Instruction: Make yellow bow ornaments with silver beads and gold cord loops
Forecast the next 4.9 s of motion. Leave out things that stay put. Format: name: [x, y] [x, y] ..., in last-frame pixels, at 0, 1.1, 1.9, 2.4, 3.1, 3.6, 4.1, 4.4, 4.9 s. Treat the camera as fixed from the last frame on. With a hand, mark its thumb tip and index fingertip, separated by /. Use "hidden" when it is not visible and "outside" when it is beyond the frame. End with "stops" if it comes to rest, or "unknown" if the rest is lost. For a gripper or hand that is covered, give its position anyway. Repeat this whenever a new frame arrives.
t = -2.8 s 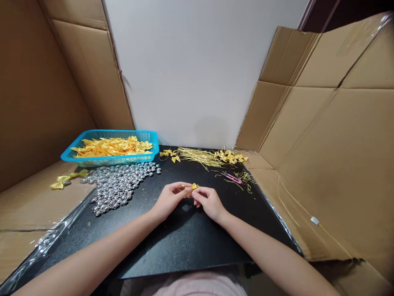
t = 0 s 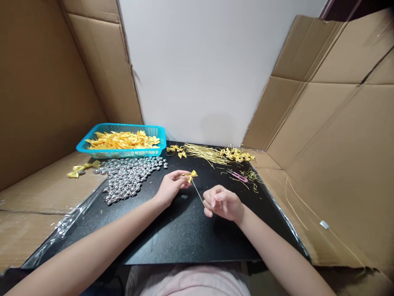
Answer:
yellow ribbon bow: [192, 175] [201, 182] [202, 184] [199, 183] [202, 181] [197, 180] [199, 189] [200, 193] [197, 181]
gold cord: [198, 192] hidden hidden hidden hidden [202, 186] [202, 184] [202, 189] [203, 184]
left hand: [192, 178]/[191, 175] [202, 186]/[201, 182] [201, 186]/[202, 185] [196, 184]/[197, 185] [199, 185]/[200, 188] [195, 180]/[195, 182] [196, 188]/[198, 191] [198, 192]/[199, 196] [196, 179]/[196, 183]
right hand: [215, 198]/[215, 206] [202, 185]/[202, 196] [200, 187]/[202, 198] [204, 189]/[197, 186] [198, 189]/[196, 191] [206, 185]/[206, 188] [207, 183]/[207, 186] [205, 183]/[203, 187] [207, 186]/[209, 190]

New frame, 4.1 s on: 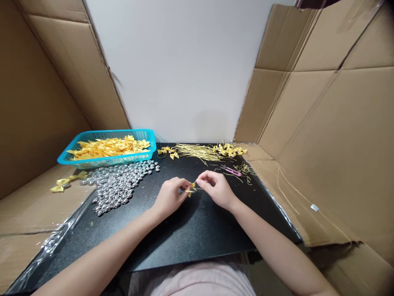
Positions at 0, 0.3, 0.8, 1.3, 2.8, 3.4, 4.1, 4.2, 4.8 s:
yellow ribbon bow: [192, 188] [193, 192] [189, 182] [194, 193] [184, 174] [190, 181] stops
left hand: [189, 188]/[191, 190] [191, 192]/[193, 196] [188, 180]/[188, 184] [191, 193]/[193, 197] [181, 177]/[183, 178] [187, 183]/[190, 183] [187, 184]/[189, 186] stops
right hand: [198, 182]/[199, 185] [196, 182]/[195, 186] [198, 185]/[202, 189] [203, 175]/[201, 178] [184, 200]/[179, 179] [193, 182]/[190, 182] [194, 184]/[191, 181] [193, 185]/[190, 180] [192, 188]/[192, 191]

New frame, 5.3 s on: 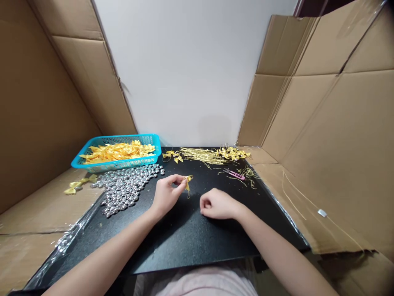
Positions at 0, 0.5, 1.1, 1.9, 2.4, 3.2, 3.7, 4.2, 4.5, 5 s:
yellow ribbon bow: [188, 181] [195, 197] [195, 192] [200, 193] [200, 192] [201, 195] [200, 195] stops
gold cord: [189, 195] [193, 208] [194, 204] [194, 205] [196, 204] [203, 186] [207, 180] [220, 177] stops
left hand: [187, 181]/[187, 186] [194, 195]/[195, 199] [196, 188]/[197, 187] [199, 194]/[198, 192] [199, 193]/[197, 192] [200, 193]/[196, 191] [200, 193]/[196, 192] [199, 193]/[195, 194] [198, 191]/[195, 192] [198, 194]/[197, 193]
right hand: [204, 208]/[202, 209] [195, 193]/[193, 190] [197, 187]/[198, 187] [199, 184]/[200, 184] [201, 181]/[203, 180] [207, 174]/[209, 174] [220, 163]/[221, 166] [244, 153]/[246, 157] [246, 154]/[248, 157] [232, 153]/[237, 154]

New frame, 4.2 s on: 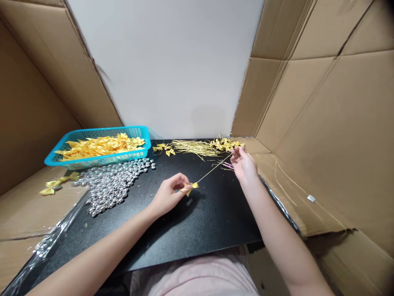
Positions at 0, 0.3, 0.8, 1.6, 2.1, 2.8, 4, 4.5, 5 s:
yellow ribbon bow: [192, 187] [191, 185] [192, 186] [190, 183] [191, 183] [189, 181] [198, 184] [207, 179] [210, 172]
gold cord: [213, 169] [214, 171] [212, 171] [195, 170] [191, 172] [200, 164] [204, 156] [211, 160] [214, 157]
left hand: [192, 186]/[188, 188] [191, 184]/[188, 185] [191, 188]/[190, 187] [191, 186]/[190, 184] [187, 190]/[193, 185] [185, 191]/[191, 183] unknown
right hand: [238, 144]/[240, 148] [240, 144]/[242, 148] [225, 145]/[231, 145] [181, 147]/[182, 142] [172, 146]/[179, 147] [211, 131]/[214, 133] [211, 117]/[213, 118] [215, 122]/[217, 121] [215, 121]/[218, 120]

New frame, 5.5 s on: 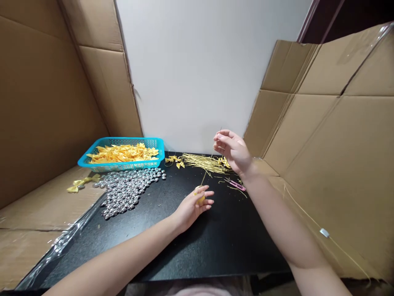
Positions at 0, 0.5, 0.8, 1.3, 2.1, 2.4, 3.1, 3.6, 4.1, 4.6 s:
yellow ribbon bow: [201, 198] [201, 204] [200, 203] [196, 205] [200, 195] [202, 198] [203, 201] [202, 195] [201, 195] [193, 187]
gold cord: [205, 174] [210, 190] [199, 190] [201, 198] [206, 197] [208, 197] [210, 188] [207, 190] [205, 191] [201, 191]
left hand: [207, 193]/[207, 186] [201, 204]/[205, 197] [199, 203]/[204, 199] [200, 190]/[201, 204] [202, 192]/[204, 193] [204, 201]/[204, 201] [204, 198]/[199, 201] [204, 195]/[198, 197] [201, 196]/[198, 200] [193, 187]/[189, 189]
right hand: [217, 136]/[219, 135] [213, 172]/[213, 171] [205, 194]/[204, 193] [198, 205]/[197, 201] [204, 197]/[200, 190] [205, 199]/[200, 193] [208, 197]/[210, 201] [205, 197]/[201, 194] [203, 197]/[205, 201] [209, 194]/[208, 204]

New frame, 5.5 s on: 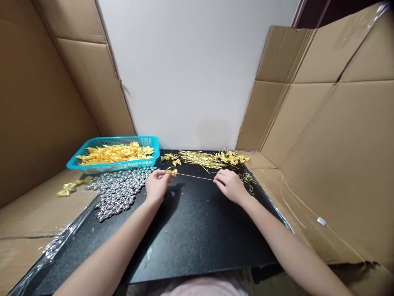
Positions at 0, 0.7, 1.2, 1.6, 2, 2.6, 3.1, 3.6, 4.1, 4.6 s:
yellow ribbon bow: [173, 173] [173, 172] [190, 183] [197, 190] [197, 189] [201, 190] [202, 193] [203, 194] [203, 197] [206, 199]
gold cord: [196, 177] [199, 177] [197, 202] [200, 207] [201, 207] [199, 209] [198, 207] [200, 206] [198, 207] [203, 206]
left hand: [172, 172]/[168, 174] [173, 171]/[168, 174] [192, 180]/[186, 183] [200, 188]/[197, 188] [197, 186]/[196, 187] [202, 191]/[202, 191] [202, 193]/[204, 194] [204, 191]/[202, 196] [205, 193]/[204, 199] [207, 198]/[206, 202]
right hand: [215, 181]/[215, 185] [220, 176]/[221, 177] [205, 197]/[202, 199] [203, 196]/[202, 193] [200, 199]/[208, 189] [198, 201]/[211, 186] [198, 200]/[212, 186] [200, 198]/[204, 189] [202, 191]/[203, 192] [204, 186]/[205, 187]

